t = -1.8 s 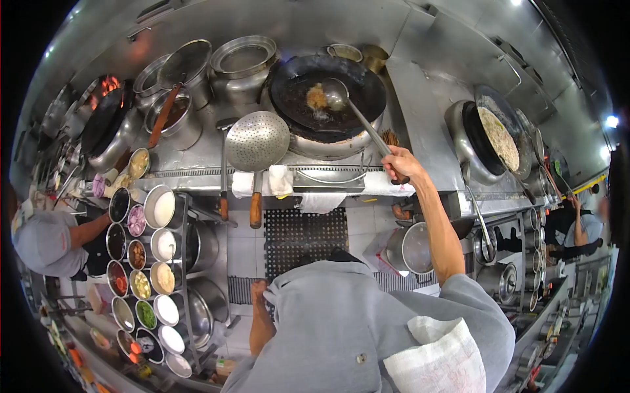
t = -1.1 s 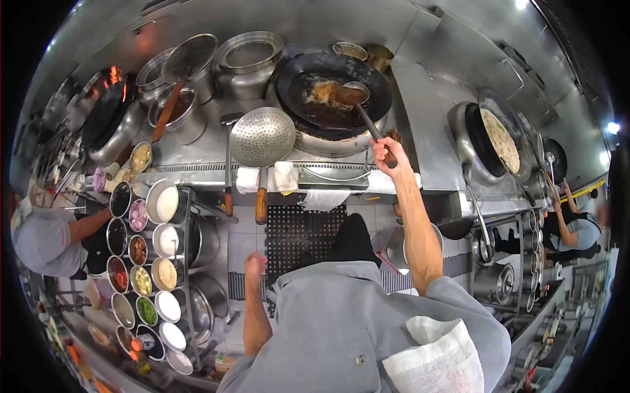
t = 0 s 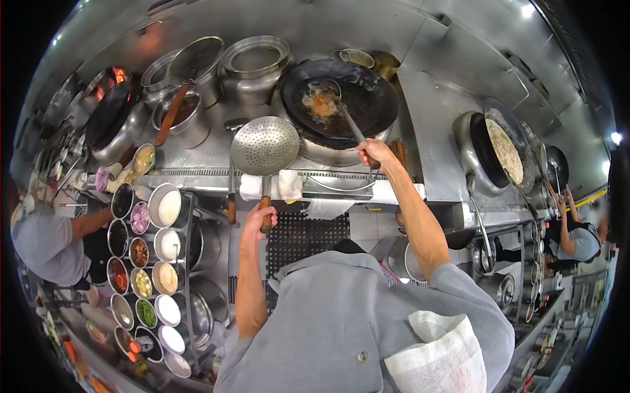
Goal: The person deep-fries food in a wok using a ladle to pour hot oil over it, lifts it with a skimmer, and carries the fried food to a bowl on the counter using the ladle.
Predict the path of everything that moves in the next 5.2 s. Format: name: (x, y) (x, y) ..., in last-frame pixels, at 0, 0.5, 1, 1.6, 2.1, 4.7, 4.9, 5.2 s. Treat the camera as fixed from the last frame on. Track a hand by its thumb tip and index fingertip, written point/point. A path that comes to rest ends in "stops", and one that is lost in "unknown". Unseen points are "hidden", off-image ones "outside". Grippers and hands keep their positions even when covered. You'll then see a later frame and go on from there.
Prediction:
long metal ladle: (350, 121) (356, 134) (363, 141) (386, 128) (388, 108) (404, 136) (377, 127) (373, 121)
perforated skimmer with wooden handle: (265, 154) (261, 153) (251, 143) (274, 108) (343, 95) (339, 100) (324, 89) (314, 85)
golden fried food piece: (322, 103) (323, 110) (323, 111) (356, 91) (360, 82) (357, 104) (340, 88) (329, 84)
left hand: (277, 199)/(275, 197) (275, 204)/(271, 198) (270, 197)/(264, 191) (293, 164)/(287, 157) (359, 127)/(355, 127) (332, 143)/(328, 144) (323, 130)/(321, 126) (322, 120)/(318, 117)
right hand: (356, 142)/(360, 145) (372, 164)/(372, 163) (379, 162)/(377, 161) (402, 159)/(395, 154) (406, 147)/(398, 136) (387, 165)/(388, 166) (365, 146)/(364, 152) (376, 135)/(380, 139)

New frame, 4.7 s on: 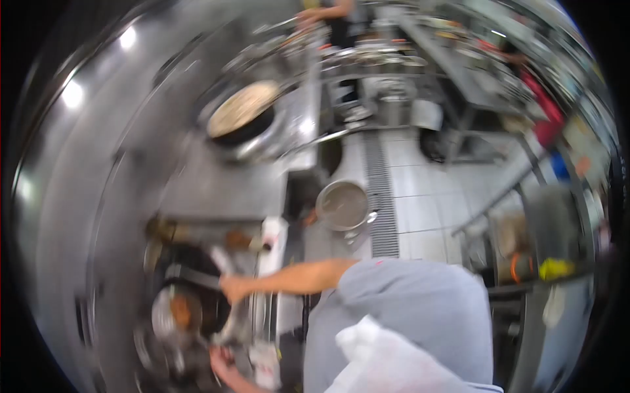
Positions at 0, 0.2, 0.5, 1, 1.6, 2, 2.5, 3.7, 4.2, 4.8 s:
long metal ladle: (202, 279) (199, 294) (191, 307) (183, 305) (184, 283) (198, 295) (194, 311) (185, 277) (193, 294) (176, 283)
perforated skimmer with wooden handle: (180, 320) (169, 333) (166, 342) (165, 335) (168, 333) (169, 343) (171, 346) (166, 337) (165, 334) (164, 316)
golden fried food piece: (180, 311) (168, 325) (166, 336) (165, 328) (167, 324) (169, 336) (170, 340) (166, 329) (166, 328) (164, 309)
left hand: (214, 340)/(215, 344) (204, 346)/(202, 346) (196, 347)/(194, 349) (190, 336)/(190, 338) (190, 336)/(191, 339) (195, 346)/(194, 348) (192, 344)/(194, 346) (189, 337)/(189, 340) (188, 334)/(190, 337) (186, 318)/(187, 320)
right hand: (229, 297)/(231, 294) (216, 307)/(222, 309) (202, 307)/(206, 304) (198, 305)/(201, 303) (207, 289)/(204, 279) (212, 299)/(215, 299) (205, 309)/(209, 307) (206, 285)/(205, 278) (205, 292)/(207, 291) (196, 282)/(196, 282)

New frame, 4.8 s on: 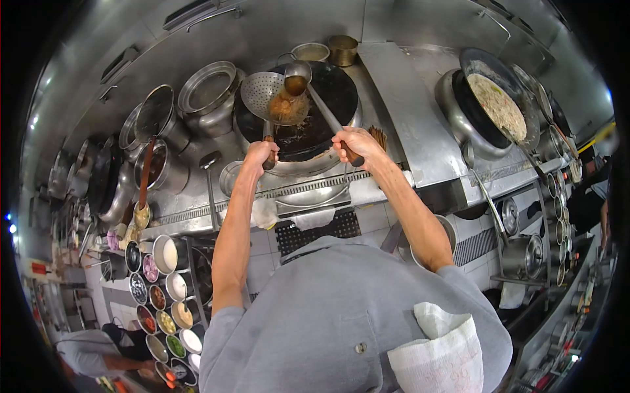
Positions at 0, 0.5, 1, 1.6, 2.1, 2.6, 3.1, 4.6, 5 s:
long metal ladle: (324, 110) (344, 110) (333, 129) (332, 116) (313, 117) (340, 120) (323, 138) (304, 144) (298, 131)
perforated skimmer with wooden handle: (273, 108) (268, 112) (265, 114) (276, 107) (264, 118) (261, 121) (260, 122) (233, 120) (241, 117)
golden fried food piece: (282, 105) (278, 110) (275, 109) (288, 103) (270, 112) (273, 114) (270, 116) (243, 116) (253, 114)
left hand: (285, 137)/(283, 138) (283, 144)/(281, 145) (281, 138)/(279, 141) (287, 133)/(284, 134) (282, 141)/(279, 144) (277, 151)/(275, 154) (277, 149)/(273, 151) (247, 150)/(245, 151) (254, 147)/(252, 146)
right hand: (336, 135)/(338, 136) (351, 137)/(351, 134) (344, 147)/(347, 149) (352, 148)/(349, 146) (325, 140)/(327, 139) (342, 148)/(346, 145) (337, 154)/(340, 157) (320, 164)/(317, 163) (316, 154)/(313, 154)

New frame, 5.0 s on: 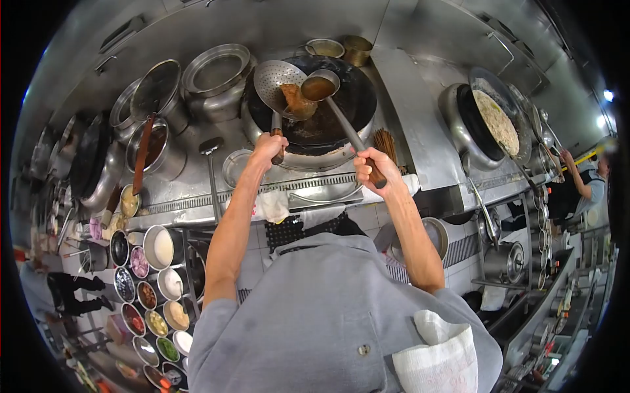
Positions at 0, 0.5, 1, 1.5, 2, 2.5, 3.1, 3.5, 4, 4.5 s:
long metal ladle: (345, 124) (344, 106) (360, 109) (354, 132) (349, 111) (359, 110) (344, 141) (342, 124) (333, 128) (312, 125)
perforated skimmer with wooden handle: (282, 100) (287, 99) (287, 99) (285, 98) (289, 101) (282, 97) (312, 101) (307, 89) (282, 82) (256, 85)
golden fried food piece: (296, 99) (300, 97) (302, 95) (301, 93) (303, 95) (295, 91) (310, 100) (307, 83) (296, 84) (267, 85)
left hand: (294, 133)/(288, 133) (295, 135)/(291, 135) (297, 134)/(292, 132) (297, 131)/(293, 131) (298, 139)/(292, 135) (292, 144)/(288, 139) (311, 150)/(307, 144) (303, 137)/(296, 132) (276, 138)/(271, 129) (259, 147)/(254, 137)
right hand: (361, 150)/(356, 148) (356, 133)/(359, 133) (368, 144)/(365, 137) (367, 154)/(365, 154) (364, 149)/(362, 145) (375, 160)/(376, 139) (371, 188)/(369, 167) (369, 174)/(366, 151) (359, 170)/(351, 160) (349, 162)/(336, 154)

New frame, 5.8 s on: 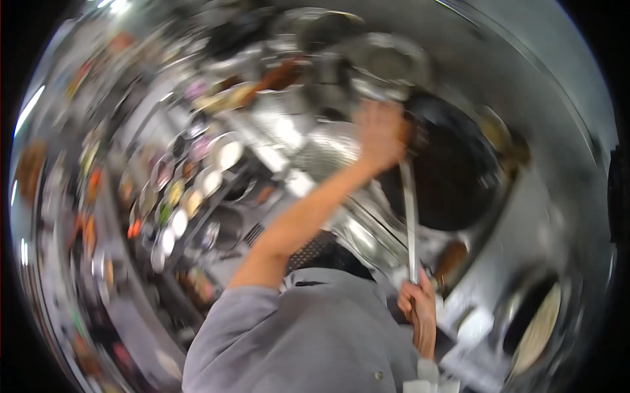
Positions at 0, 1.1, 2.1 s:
long metal ladle: (411, 211) (127, 278) (92, 288)
golden fried food piece: (403, 131) (94, 291) (91, 301)
left hand: (409, 137)/(401, 97) (186, 352)/(188, 351) (151, 337)/(154, 337)
right hand: (407, 283)/(411, 262) (146, 291)/(145, 285) (97, 283)/(97, 282)

